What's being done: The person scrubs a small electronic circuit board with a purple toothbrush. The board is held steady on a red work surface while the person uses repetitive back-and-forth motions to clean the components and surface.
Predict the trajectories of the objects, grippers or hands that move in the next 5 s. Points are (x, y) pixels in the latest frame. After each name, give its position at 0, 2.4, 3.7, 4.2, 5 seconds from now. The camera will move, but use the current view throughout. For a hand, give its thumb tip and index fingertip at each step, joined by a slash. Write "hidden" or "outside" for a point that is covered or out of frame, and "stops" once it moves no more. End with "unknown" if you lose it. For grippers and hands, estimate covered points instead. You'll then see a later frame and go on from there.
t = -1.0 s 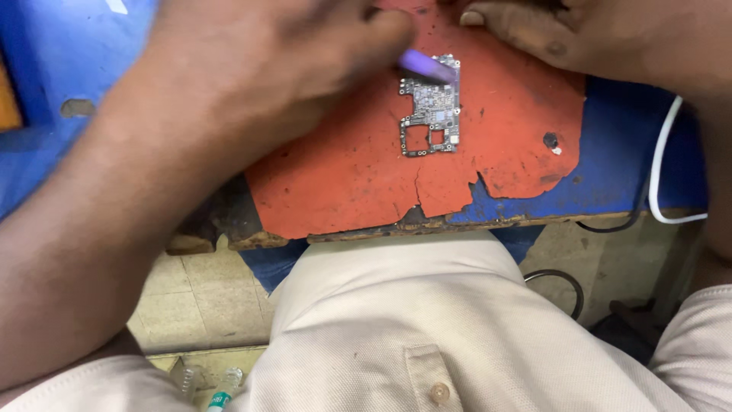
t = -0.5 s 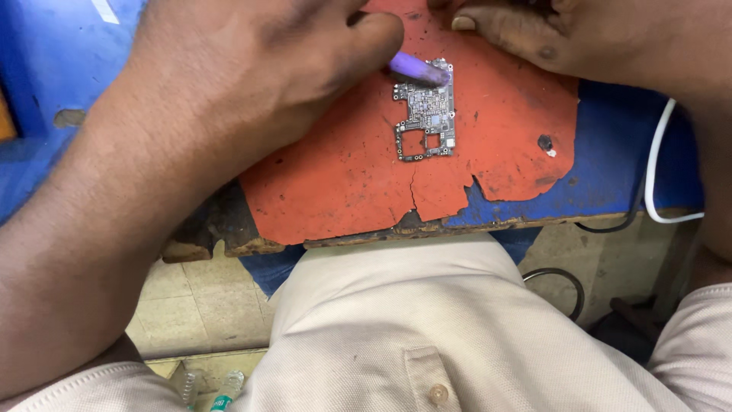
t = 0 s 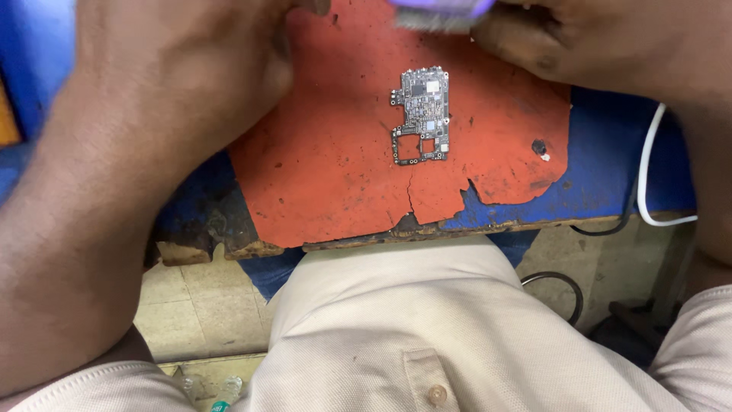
purple toothbrush: (446, 9) (446, 79) (436, 73) (427, 74) (430, 79)
small circuit board: (421, 116) (421, 116) (409, 101) stops
left hand: (317, 31)/(348, 9) (391, 54)/(366, 23) (358, 124)/(395, 60) (347, 112)/(388, 69) (356, 105)/(393, 66)
right hand: (480, 25)/(467, 16) (508, 59)/(480, 46) (508, 25)/(483, 25) (512, 27)/(485, 28) (508, 35)/(483, 33)

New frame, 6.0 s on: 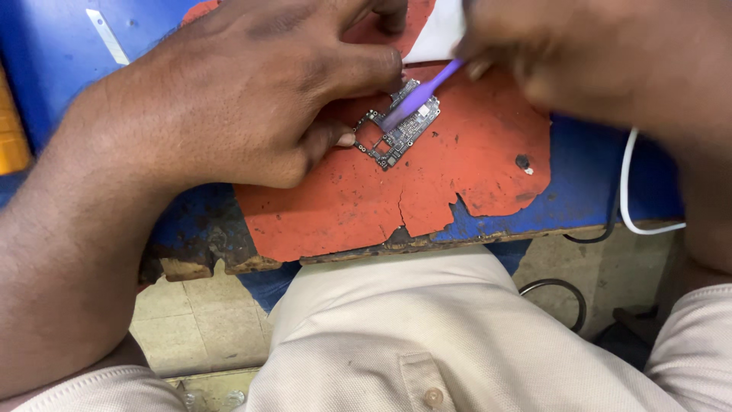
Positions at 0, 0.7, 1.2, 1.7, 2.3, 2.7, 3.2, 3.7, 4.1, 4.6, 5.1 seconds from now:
purple toothbrush: (422, 94) (431, 79) (406, 100) (443, 71) (450, 85) (440, 104) (432, 110) (416, 108) (417, 95) (412, 90) (407, 97)
left hand: (354, 130)/(380, 95) (350, 135)/(380, 96) (347, 133)/(376, 93) (346, 133)/(384, 87) (345, 129)/(372, 99) (341, 131)/(382, 89) (339, 130)/(381, 91) (345, 127)/(378, 93) (346, 131)/(390, 85) (341, 134)/(401, 77) (343, 130)/(398, 80)
right hand: (500, 56)/(474, 53) (493, 59)/(473, 54) (498, 61)/(473, 54) (503, 62)/(470, 59) (505, 39)/(472, 46) (513, 78)/(478, 66) (508, 66)/(479, 67) (505, 67)/(482, 63) (505, 54)/(469, 51) (500, 64)/(469, 54) (503, 69)/(465, 52)

